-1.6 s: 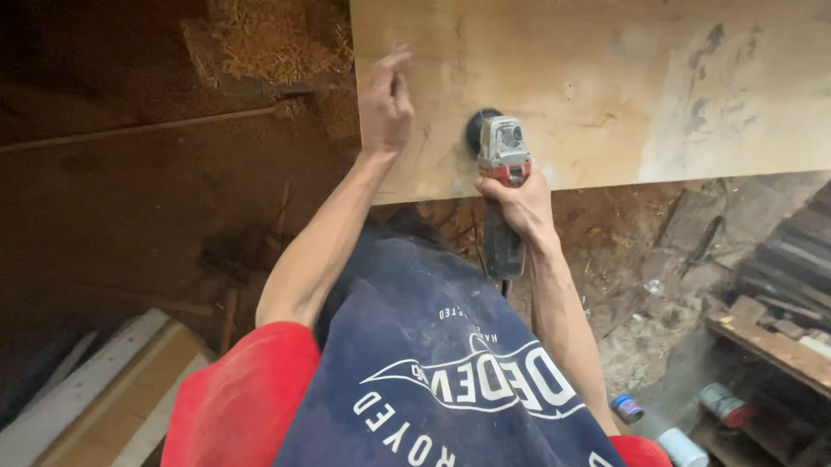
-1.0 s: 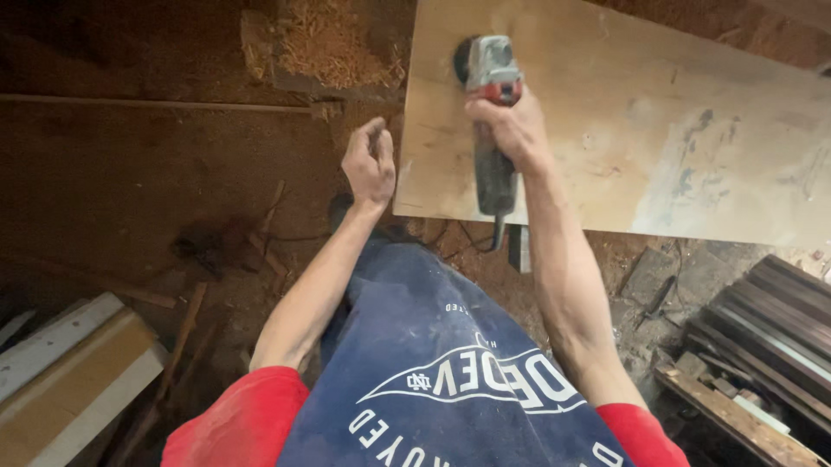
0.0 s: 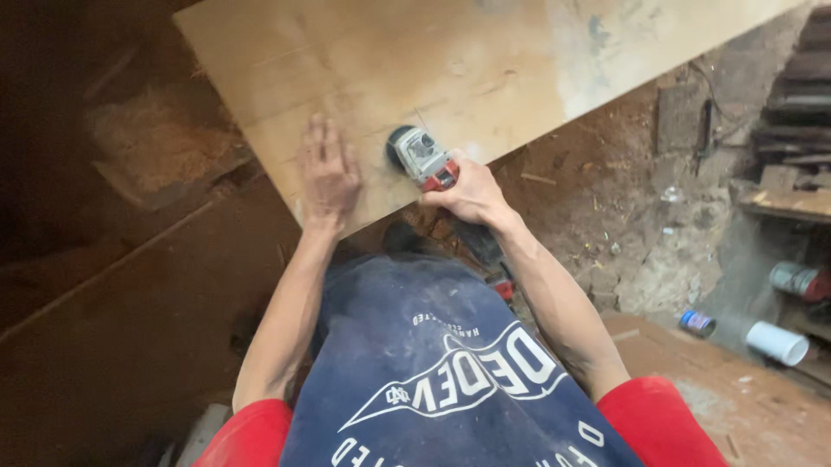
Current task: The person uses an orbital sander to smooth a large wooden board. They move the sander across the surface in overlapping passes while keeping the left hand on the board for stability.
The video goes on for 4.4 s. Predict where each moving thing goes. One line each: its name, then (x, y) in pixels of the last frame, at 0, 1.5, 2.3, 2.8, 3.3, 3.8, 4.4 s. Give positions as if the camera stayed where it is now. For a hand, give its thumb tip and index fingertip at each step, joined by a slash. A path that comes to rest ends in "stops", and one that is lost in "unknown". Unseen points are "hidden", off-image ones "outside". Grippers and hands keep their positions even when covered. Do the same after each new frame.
grey and red corded power sander: (441, 180) (416, 159) (401, 148) (567, 130) (486, 195) (556, 138) (442, 215)
left hand: (349, 146)/(331, 120) (333, 155)/(320, 116) (339, 152)/(319, 113) (362, 160)/(324, 122) (348, 154)/(320, 124) (327, 142)/(312, 118) (317, 124)/(316, 103)
right hand: (428, 199)/(447, 173) (387, 172)/(409, 145) (376, 162)/(400, 134) (550, 124)/(552, 124) (469, 204)/(489, 187) (536, 140)/(539, 131) (425, 231)/(444, 194)

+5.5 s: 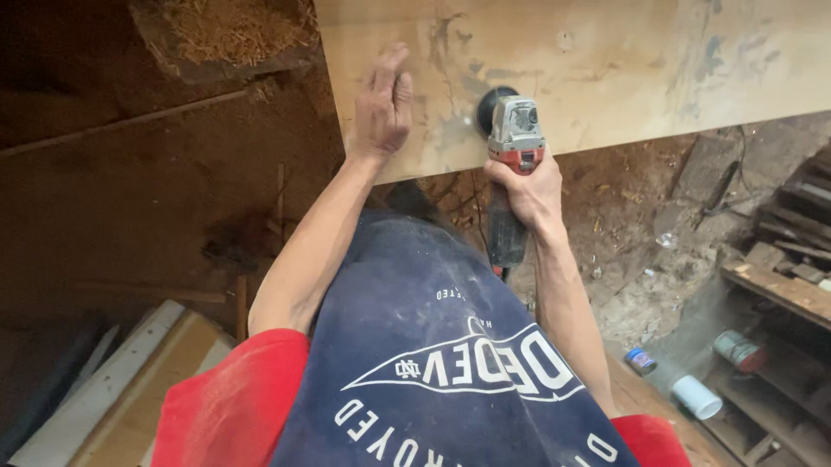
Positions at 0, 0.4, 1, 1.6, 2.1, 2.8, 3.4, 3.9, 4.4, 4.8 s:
grey and red corded power sander: (515, 165) (491, 155) (524, 120) (498, 124) (489, 43) outside outside (523, 48) (519, 105) (406, 172)
left hand: (405, 74)/(403, 50) (408, 75)/(405, 51) (410, 72)/(408, 47) (416, 75)/(407, 41) (425, 80)/(407, 29) (441, 95)/(427, 28) (439, 91)/(424, 25) (432, 78)/(418, 27) (400, 54)/(391, 18) (215, 112)/(207, 93)
right hand: (488, 168)/(512, 152) (465, 161)/(491, 138) (501, 128)/(524, 110) (470, 134)/(495, 117) (459, 49)/(484, 29) outside outside (504, 61)/(521, 46) (495, 111)/(507, 92) (383, 194)/(410, 158)

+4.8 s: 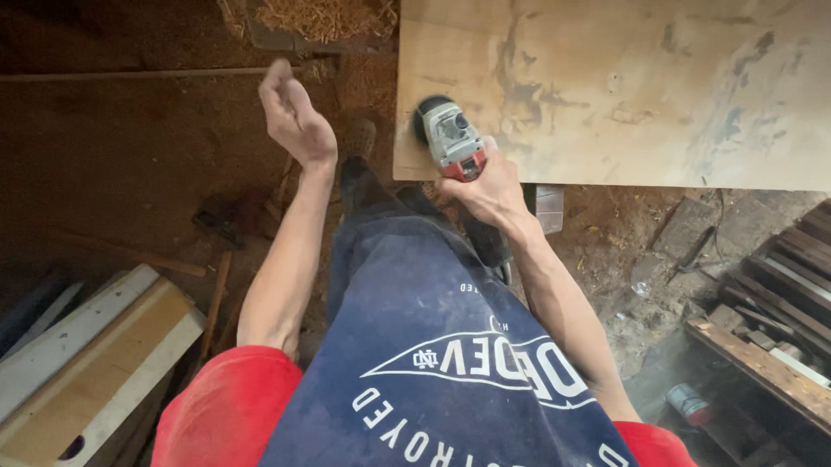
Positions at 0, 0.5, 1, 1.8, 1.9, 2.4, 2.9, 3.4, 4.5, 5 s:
grey and red corded power sander: (464, 169) (507, 206) (634, 209) (661, 198) (671, 197) (634, 173) (612, 166) (636, 151) (608, 181) (622, 146)
left hand: (291, 82)/(285, 64) (428, 98)/(427, 77) (491, 160)/(497, 112) (502, 161)/(502, 115) (501, 161)/(503, 116) (519, 162)/(515, 114) (510, 159)/(499, 108) (512, 163)/(502, 114) (519, 157)/(511, 105) (520, 159)/(509, 103)
right hand: (440, 185)/(467, 157) (488, 213)/(519, 183) (625, 206)/(630, 199) (646, 197)/(656, 192) (649, 194)/(659, 188) (624, 168)/(638, 163) (598, 168)/(620, 162) (604, 152)/(616, 147) (585, 190)/(603, 174) (595, 147)/(616, 132)

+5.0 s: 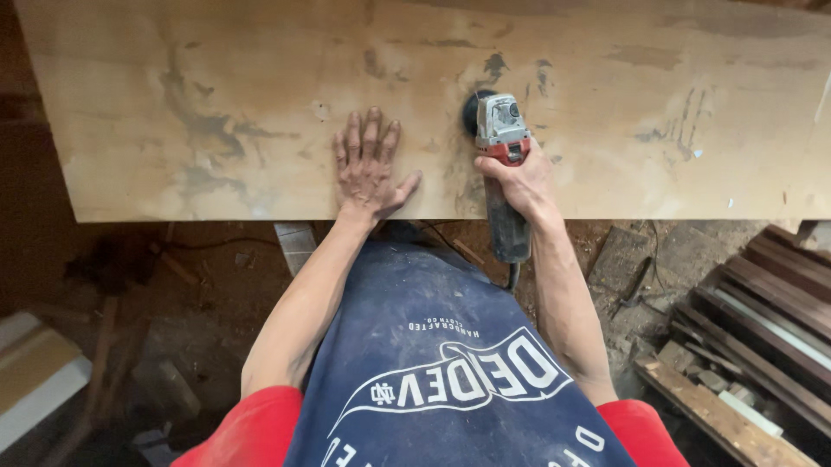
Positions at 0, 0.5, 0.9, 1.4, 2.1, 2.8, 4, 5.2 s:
grey and red corded power sander: (505, 158) (427, 167) (374, 169) (358, 129) (408, 121) (510, 91) (446, 61) (401, 14)
left hand: (416, 176)/(394, 120) (343, 166)/(318, 125) (300, 154)/(272, 129) (303, 154)/(272, 128) (341, 155)/(288, 117) (395, 141)/(363, 79) stops
right hand: (478, 160)/(500, 145) (403, 180)/(423, 156) (350, 182)/(372, 153) (324, 154)/(340, 142) (381, 140)/(396, 124) (483, 93)/(492, 92) (418, 64)/(451, 47) (377, 25)/(413, 3)

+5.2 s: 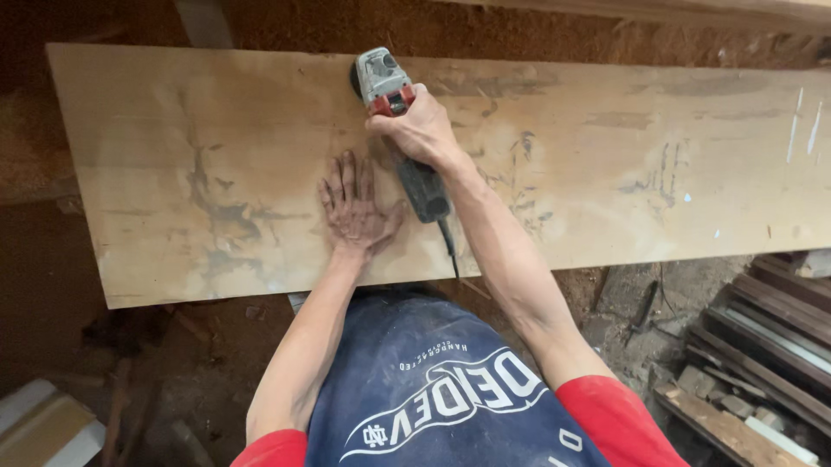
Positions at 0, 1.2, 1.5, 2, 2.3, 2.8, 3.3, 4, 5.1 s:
grey and red corded power sander: (393, 109) (549, 201) (560, 179) (559, 172) (567, 192) (520, 252) (572, 243) (520, 237) (513, 242)
right hand: (374, 122)/(403, 98) (523, 202)/(533, 190) (544, 177)/(551, 173) (537, 174)/(543, 171) (544, 190)/(548, 188) (497, 259)/(524, 238) (557, 237)/(560, 237) (503, 233)/(512, 230) (493, 240)/(508, 228)

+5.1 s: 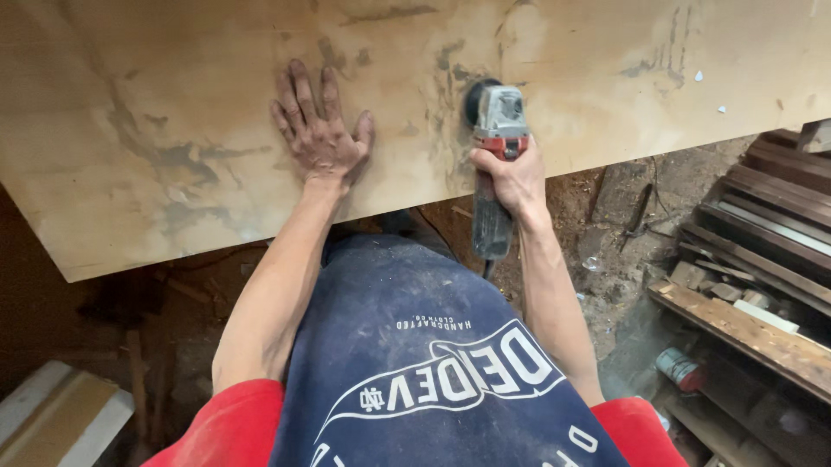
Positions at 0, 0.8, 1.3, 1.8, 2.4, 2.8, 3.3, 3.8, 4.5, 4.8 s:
grey and red corded power sander: (500, 152) (481, 104) (399, 84) (412, 86) (542, 147) (534, 206) (538, 224) (564, 140) (598, 3) outside
left hand: (368, 119)/(326, 68) (371, 117)/(339, 67) (346, 112)/(303, 73) (344, 115)/(307, 80) (365, 113)/(326, 72) (380, 115)/(346, 72) (432, 160)/(412, 109) (435, 158)/(407, 104) (433, 155)/(401, 99) (432, 152)/(397, 98)
right hand: (477, 151)/(493, 136) (454, 111)/(468, 93) (373, 92)/(390, 71) (381, 107)/(395, 82) (519, 155)/(537, 141) (514, 213)/(540, 197) (525, 229)/(547, 213) (538, 145)/(552, 134) (573, 7)/(579, 7) outside

